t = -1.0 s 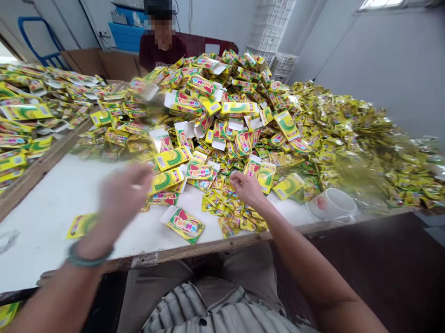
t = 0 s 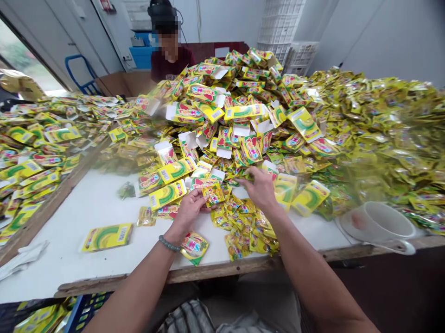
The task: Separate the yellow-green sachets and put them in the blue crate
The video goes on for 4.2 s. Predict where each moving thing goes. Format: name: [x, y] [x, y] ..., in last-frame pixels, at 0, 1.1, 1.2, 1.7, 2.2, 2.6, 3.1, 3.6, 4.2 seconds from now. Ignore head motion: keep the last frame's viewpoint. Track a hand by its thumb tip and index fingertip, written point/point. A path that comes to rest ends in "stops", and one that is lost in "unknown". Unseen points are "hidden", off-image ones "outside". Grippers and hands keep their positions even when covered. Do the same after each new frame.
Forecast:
yellow-green carton: [194, 246] [194, 246] [194, 246] [191, 243] [189, 240] [188, 236] [188, 243] [188, 245] [188, 250]
bunch of yellow and green sachets: [211, 192] [213, 201] [212, 202] [226, 193] [207, 236] [202, 238] [205, 216] [198, 216] [201, 225]
left hand: [213, 195]/[211, 192] [216, 197]/[217, 199] [217, 201]/[215, 200] [193, 244]/[197, 217] [173, 237]/[167, 246] [190, 237]/[187, 223] [190, 236]/[193, 226] [191, 241]/[196, 227] [193, 247]/[194, 229]
right hand: [238, 177]/[242, 177] [215, 195]/[221, 190] [215, 195]/[218, 191] [224, 192]/[227, 191] [204, 231]/[215, 233] [203, 232]/[205, 229] [211, 210]/[208, 209] [199, 207]/[201, 207] [210, 206]/[220, 203]

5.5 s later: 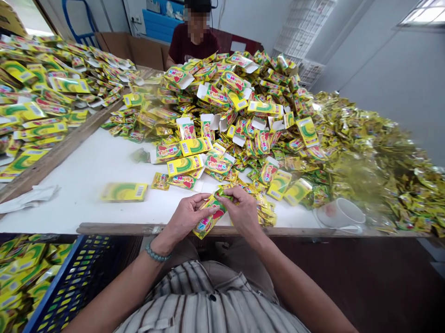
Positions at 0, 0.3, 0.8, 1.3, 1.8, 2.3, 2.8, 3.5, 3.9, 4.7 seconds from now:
yellow-green carton: [209, 216] [206, 216] [192, 226] hidden hidden hidden hidden hidden hidden hidden
yellow-green carton: [181, 181] [181, 181] [181, 181] [181, 181] [191, 186] [205, 204] [203, 210] [206, 209] [213, 208] [210, 208]
small green sachet: hidden hidden hidden hidden hidden [236, 186] [224, 202] [224, 196] [229, 193] [222, 195]
left hand: [218, 208]/[216, 198] [216, 208]/[214, 195] [203, 210]/[201, 205] unknown
right hand: [220, 194]/[220, 196] [222, 196]/[221, 197] [204, 206]/[204, 199] [238, 178]/[233, 174] [242, 162]/[239, 162] [237, 181]/[234, 185] [226, 194]/[221, 195] [229, 189]/[226, 183] [261, 190]/[256, 181] [231, 191]/[231, 188]

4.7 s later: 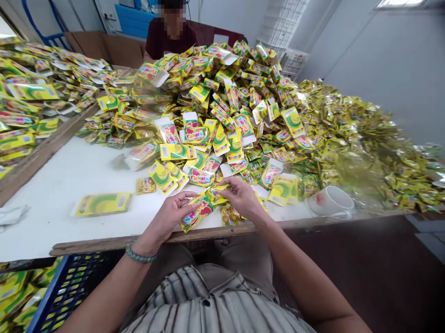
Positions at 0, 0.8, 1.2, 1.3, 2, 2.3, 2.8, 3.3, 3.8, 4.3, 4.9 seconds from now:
yellow-green carton: [197, 211] [196, 212] [174, 218] hidden hidden hidden hidden hidden hidden hidden hidden
bunch of green and yellow sachets: hidden hidden hidden hidden hidden [249, 179] [228, 193] [209, 201] [201, 201] [201, 209] [198, 204]
left hand: [204, 204]/[200, 196] [202, 205]/[197, 197] [178, 208]/[177, 200] unknown
right hand: [220, 191]/[220, 187] [204, 198]/[204, 185] [201, 193]/[203, 183] [218, 186]/[217, 183] [252, 170]/[250, 169] [247, 179]/[247, 174] [229, 190]/[232, 192] [214, 196]/[217, 196] [201, 202]/[209, 193] [206, 200]/[203, 197] [199, 200]/[194, 204]

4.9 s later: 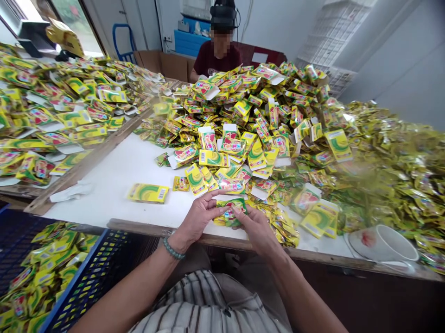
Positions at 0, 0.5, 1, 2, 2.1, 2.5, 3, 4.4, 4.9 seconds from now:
yellow-green carton: [209, 179] [209, 179] [209, 183] [223, 210] [225, 212] [223, 216] [224, 218] [186, 209] hidden
bunch of green and yellow sachets: [230, 212] [234, 215] [234, 211] [248, 199] [245, 201] [240, 200] [240, 203] hidden hidden
left hand: [231, 210]/[228, 193] [190, 184]/[203, 171] [199, 181]/[205, 170] [225, 204]/[224, 197] [227, 207]/[227, 200] [230, 206]/[230, 202] [236, 214]/[231, 205] [208, 210]/[203, 203] unknown
right hand: [233, 208]/[226, 210] [235, 211]/[237, 218] [237, 209]/[240, 216] [247, 196]/[250, 204] [246, 199]/[250, 207] [241, 198]/[237, 196] [246, 202]/[246, 209] [228, 213]/[226, 213] [252, 211]/[246, 209]

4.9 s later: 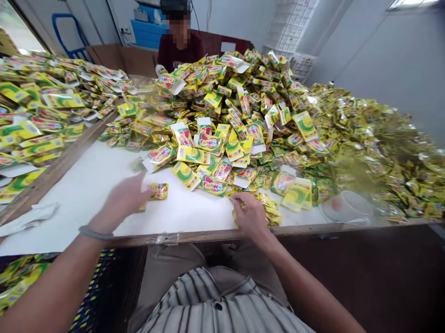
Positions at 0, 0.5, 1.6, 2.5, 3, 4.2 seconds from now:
yellow-green carton: [122, 206] [122, 206] [122, 206] [122, 206] [122, 206] [165, 200]
small yellow sachet: [159, 191] [186, 204] [209, 212] [197, 211] [195, 209] hidden
right hand: [235, 201]/[229, 200] [247, 201]/[242, 195] [262, 188]/[253, 182] [213, 205]/[214, 198] [211, 203]/[224, 210] [210, 207]/[210, 204]

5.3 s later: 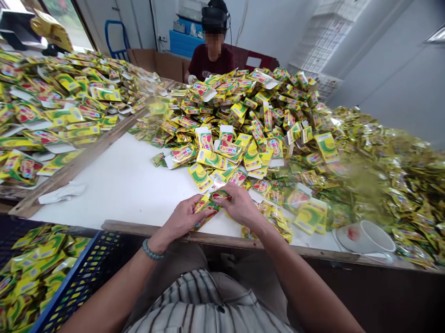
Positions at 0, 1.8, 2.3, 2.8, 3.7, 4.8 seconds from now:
yellow-green carton: [206, 208] [198, 212] [182, 201] hidden hidden hidden
yellow-green carton: [222, 189] [222, 189] [222, 189] [222, 189] [232, 191] [224, 208]
left hand: [214, 212]/[212, 205] [206, 216]/[208, 209] [183, 198]/[178, 193] [204, 165]/[200, 163] [241, 190]/[233, 184] [239, 201]/[235, 190]
right hand: [216, 199]/[213, 196] [203, 208]/[198, 196] [221, 212]/[222, 201] [263, 206]/[256, 191] [274, 190]/[271, 181] [249, 195]/[247, 190]

